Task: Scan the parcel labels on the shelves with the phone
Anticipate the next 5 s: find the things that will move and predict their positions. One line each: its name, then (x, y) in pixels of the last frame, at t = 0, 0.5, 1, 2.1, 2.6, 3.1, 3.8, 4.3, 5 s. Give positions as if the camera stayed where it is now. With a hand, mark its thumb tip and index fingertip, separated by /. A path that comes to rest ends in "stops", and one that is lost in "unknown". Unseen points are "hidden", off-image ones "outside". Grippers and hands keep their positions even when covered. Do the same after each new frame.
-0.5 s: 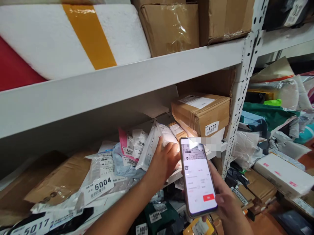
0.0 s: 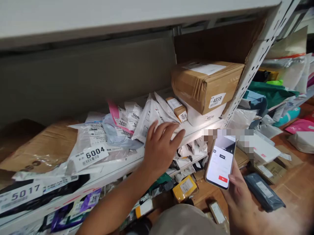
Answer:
smartphone: (221, 161) (181, 219) outside outside outside outside outside outside (202, 226)
black plastic mailer: hidden (163, 160) (163, 160) (163, 160) (163, 160) (163, 160) (171, 165) (170, 161) hidden
left hand: (177, 139)/(183, 134) (170, 209)/(182, 196) outside outside outside outside/(156, 234) (164, 165)/(172, 157) (169, 157)/(168, 157) (165, 152)/(162, 147)
right hand: (224, 172)/(227, 151) (178, 222)/(187, 201) outside outside outside outside outside outside/(223, 230) outside/(212, 225)

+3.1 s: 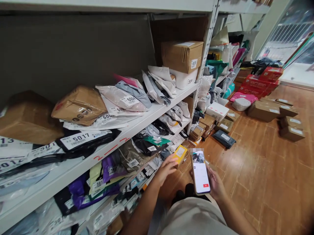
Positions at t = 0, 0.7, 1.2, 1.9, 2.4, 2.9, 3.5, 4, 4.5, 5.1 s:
smartphone: (200, 171) (216, 160) (206, 147) (198, 142) (189, 133) (195, 124) (201, 120) (185, 117) (168, 120) (169, 119)
black plastic mailer: (159, 127) (168, 129) (166, 128) hidden hidden (159, 131) (158, 131) (158, 131) (155, 134) (156, 133)
left hand: (174, 160)/(175, 154) (164, 128)/(167, 123) (165, 124)/(164, 125) (160, 123)/(156, 121) (162, 121)/(160, 120) (166, 120)/(162, 121) (157, 122)/(155, 122) (164, 123)/(162, 123) (165, 126)/(159, 127) (165, 124)/(159, 124)
right hand: (208, 166)/(200, 162) (224, 156)/(219, 154) (213, 145)/(208, 143) (209, 142)/(203, 140) (199, 134)/(187, 131) (199, 119)/(190, 124) (206, 115)/(196, 121) (187, 113)/(185, 120) (168, 115)/(164, 119) (169, 114)/(165, 119)

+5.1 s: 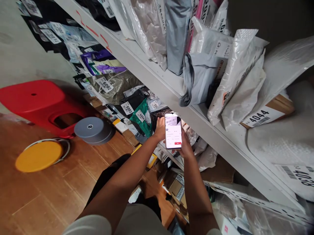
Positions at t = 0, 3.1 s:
smartphone: (173, 131) (164, 197)
left hand: (171, 129)/(170, 120) (175, 121)/(175, 119)
right hand: (181, 129)/(175, 125) (161, 225)/(168, 184)

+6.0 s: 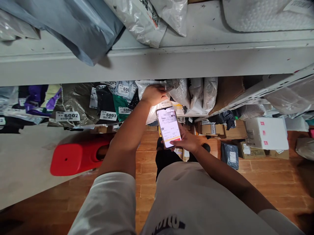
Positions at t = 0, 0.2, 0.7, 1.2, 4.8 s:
smartphone: (169, 127) (169, 127) (169, 127) (170, 129) (185, 116)
right hand: (170, 142)/(170, 121) (169, 146)/(169, 121) (169, 147)/(170, 120) (172, 148)/(170, 122) (190, 114)/(179, 117)

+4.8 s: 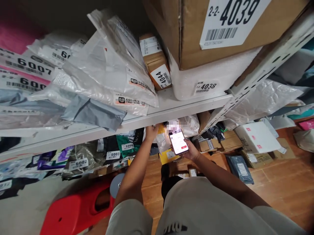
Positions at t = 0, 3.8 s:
smartphone: (178, 140) (190, 140)
right hand: (181, 138)/(173, 141) (195, 138)/(185, 133)

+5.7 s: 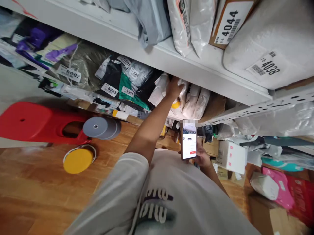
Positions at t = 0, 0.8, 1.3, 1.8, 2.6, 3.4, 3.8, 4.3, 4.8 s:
smartphone: (189, 140) (181, 124) (181, 108) (183, 104) (184, 105) (186, 107) (187, 108) (188, 108) (188, 110)
white mailer with yellow patch: (176, 104) (167, 98) (165, 97) (163, 96) (163, 96) stops
left hand: (182, 85)/(181, 76) (179, 99)/(180, 93) unknown
right hand: (195, 155)/(189, 136) (186, 128)/(183, 119) (188, 109)/(183, 105) (191, 105)/(186, 102) (192, 105)/(186, 102) (196, 107)/(188, 103) (198, 109)/(189, 104) (192, 115)/(191, 105) (188, 127)/(190, 108)

